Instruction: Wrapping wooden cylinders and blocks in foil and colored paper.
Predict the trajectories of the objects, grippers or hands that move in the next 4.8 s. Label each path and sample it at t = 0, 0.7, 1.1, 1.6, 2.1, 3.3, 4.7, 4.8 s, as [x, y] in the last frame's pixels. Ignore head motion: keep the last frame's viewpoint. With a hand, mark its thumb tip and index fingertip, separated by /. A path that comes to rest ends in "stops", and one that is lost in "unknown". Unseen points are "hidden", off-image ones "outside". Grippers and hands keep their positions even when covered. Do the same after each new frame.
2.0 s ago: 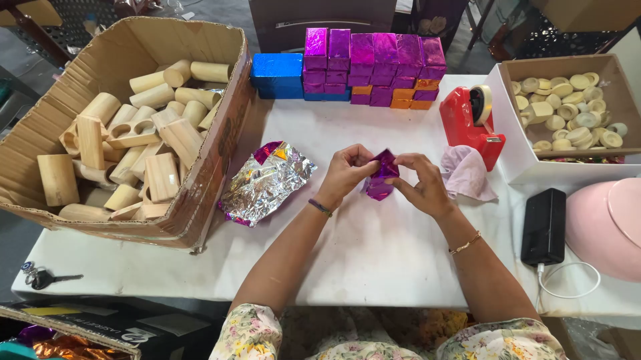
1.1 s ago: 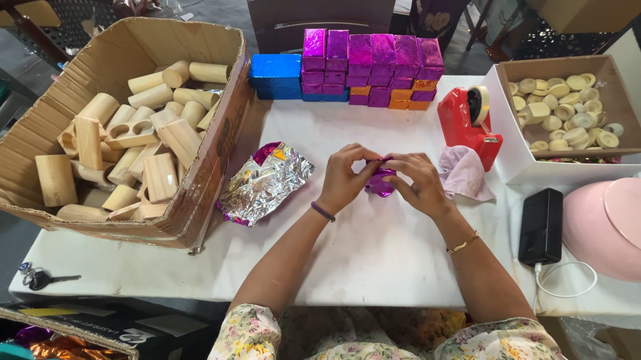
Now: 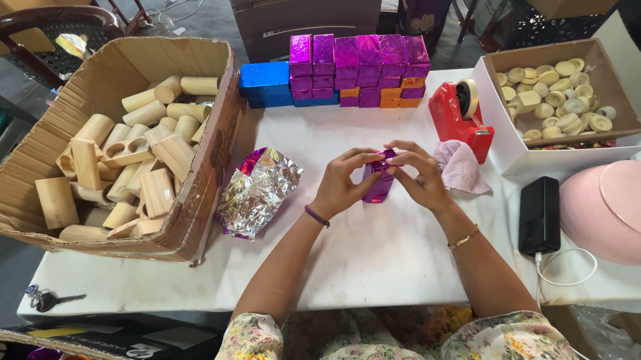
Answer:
purple foil-wrapped wooden block: [379, 178] [365, 154] [364, 155] [365, 154] [365, 152] [362, 155] [372, 159] [373, 158]
left hand: [379, 175]/[382, 155] [366, 165]/[370, 151] [363, 167]/[366, 152] [364, 167]/[367, 151] [364, 165]/[367, 149] [369, 175]/[380, 156] [374, 171]/[378, 156] [374, 171]/[379, 156]
right hand: [389, 169]/[390, 162] [483, 120]/[486, 120] [482, 124]/[487, 123] [488, 123]/[490, 124] [488, 140]/[503, 130] [388, 165]/[408, 144] [390, 166]/[400, 158] [388, 167]/[400, 160]

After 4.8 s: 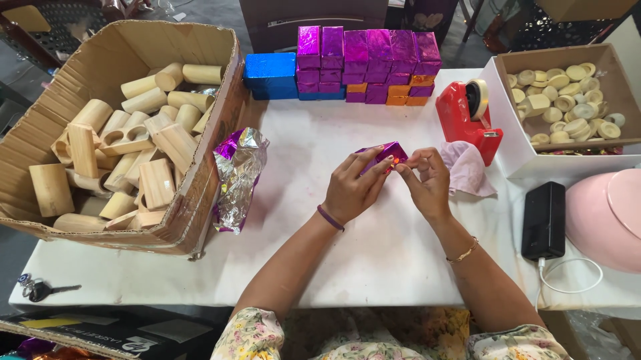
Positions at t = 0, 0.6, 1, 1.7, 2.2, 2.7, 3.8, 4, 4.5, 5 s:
purple foil-wrapped wooden block: [384, 157] [389, 160] [387, 160] [389, 155] [389, 161] [381, 169] [379, 174] [382, 170] stops
left hand: [385, 171]/[391, 156] [387, 173]/[393, 156] [387, 171]/[390, 153] [360, 154]/[348, 144] [376, 159]/[364, 136] [374, 157]/[374, 153] [383, 171]/[382, 157] [379, 182]/[371, 132] [382, 167]/[381, 163] [387, 166]/[381, 165]
right hand: [398, 167]/[411, 160] [401, 165]/[412, 166] [406, 162]/[404, 171] [383, 173]/[394, 151] [394, 177]/[400, 154] [382, 182]/[387, 155] [378, 185]/[385, 167] [381, 182]/[389, 165] [383, 180]/[387, 164] [406, 163]/[408, 151]

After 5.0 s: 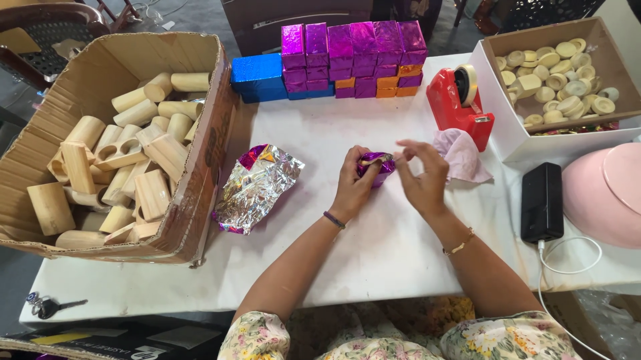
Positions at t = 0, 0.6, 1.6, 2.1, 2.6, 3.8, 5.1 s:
purple foil-wrapped wooden block: [376, 168] [380, 169] [387, 175] [384, 171] [371, 170] stops
left hand: [378, 160]/[372, 160] [382, 165]/[375, 163] [388, 175]/[383, 170] [384, 172]/[377, 166] [373, 159]/[371, 159] [371, 168]/[367, 143] [365, 167]/[371, 158]
right hand: [397, 156]/[397, 144] [415, 152]/[426, 137] [412, 160]/[422, 128] [415, 157]/[420, 131] [390, 164]/[388, 164] [385, 163]/[388, 153] [382, 169]/[376, 150]

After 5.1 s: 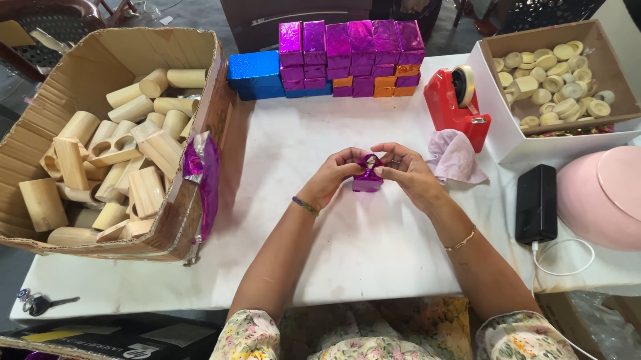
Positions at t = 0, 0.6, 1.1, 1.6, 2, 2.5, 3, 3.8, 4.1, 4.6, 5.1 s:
purple foil-wrapped wooden block: [368, 174] [366, 177] [365, 174] [369, 173] [370, 168] [371, 154] [367, 155] [367, 155] [367, 154] [356, 144] [352, 140]
left hand: [361, 167]/[367, 158] [362, 166]/[361, 164] [359, 161]/[358, 161] [369, 177]/[365, 165] [370, 173]/[372, 155] [369, 168]/[374, 152] [367, 170]/[372, 154] [367, 169]/[371, 154] [367, 167]/[370, 153] [357, 162]/[364, 146] [356, 165]/[369, 150]
right hand: [378, 169]/[372, 150] [379, 171]/[375, 165] [370, 177]/[370, 160] [379, 172]/[377, 159] [384, 167]/[381, 158] [397, 157]/[397, 142] [485, 111]/[490, 111] [487, 122]/[488, 122] [489, 125]/[488, 128] [461, 120]/[469, 108] [382, 150]/[396, 130]

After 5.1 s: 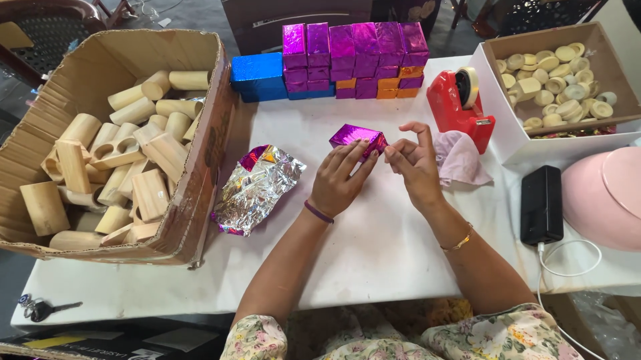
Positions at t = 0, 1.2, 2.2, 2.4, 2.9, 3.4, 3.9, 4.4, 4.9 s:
purple foil-wrapped wooden block: [359, 140] [382, 153] [378, 156] [373, 158] [368, 147] [296, 85] [268, 54] [277, 53] [271, 55]
left hand: [362, 165]/[376, 150] [380, 168]/[379, 153] [356, 154]/[348, 128] [352, 153]/[344, 130] [355, 145]/[343, 124] [289, 89]/[272, 80] [258, 48]/[251, 48] [259, 37]/[262, 54] [193, 69]/[170, 47]
right hand: [388, 150]/[402, 131] [393, 159]/[406, 146] [371, 187]/[386, 119] [374, 182]/[374, 134] [368, 168]/[377, 133] [364, 166]/[368, 148] [361, 167]/[360, 158] stops

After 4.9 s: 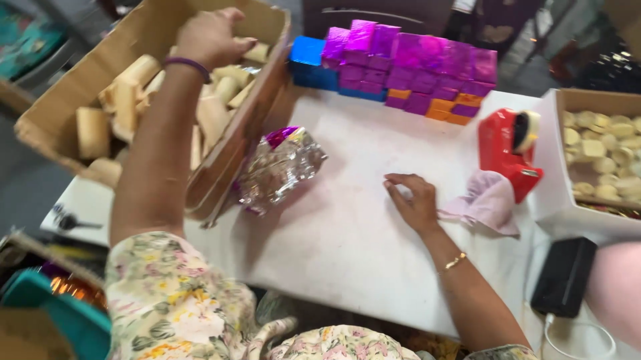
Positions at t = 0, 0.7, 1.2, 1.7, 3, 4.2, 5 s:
wooden two-hole box with swivel lid: hidden hidden [108, 127] [125, 115] [388, 176] [390, 156] [383, 170]
light pink cloth: [486, 203] [486, 203] [486, 203] [486, 203] [451, 181] [427, 172] [418, 177]
rounded wooden block: [124, 108] [115, 101] [127, 102] [130, 93] [130, 102] stops
left hand: [254, 45]/[238, 19] [176, 120]/[168, 95] [164, 146]/[173, 111] [143, 108]/[141, 106] [386, 199]/[368, 172] [392, 166]/[399, 154] [389, 158]/[395, 143]
right hand: [387, 183]/[387, 176] [384, 184]/[385, 177] [385, 184]/[385, 177] [390, 183]/[390, 175] [459, 185]/[457, 174] [434, 182]/[428, 170] [420, 187]/[421, 170]

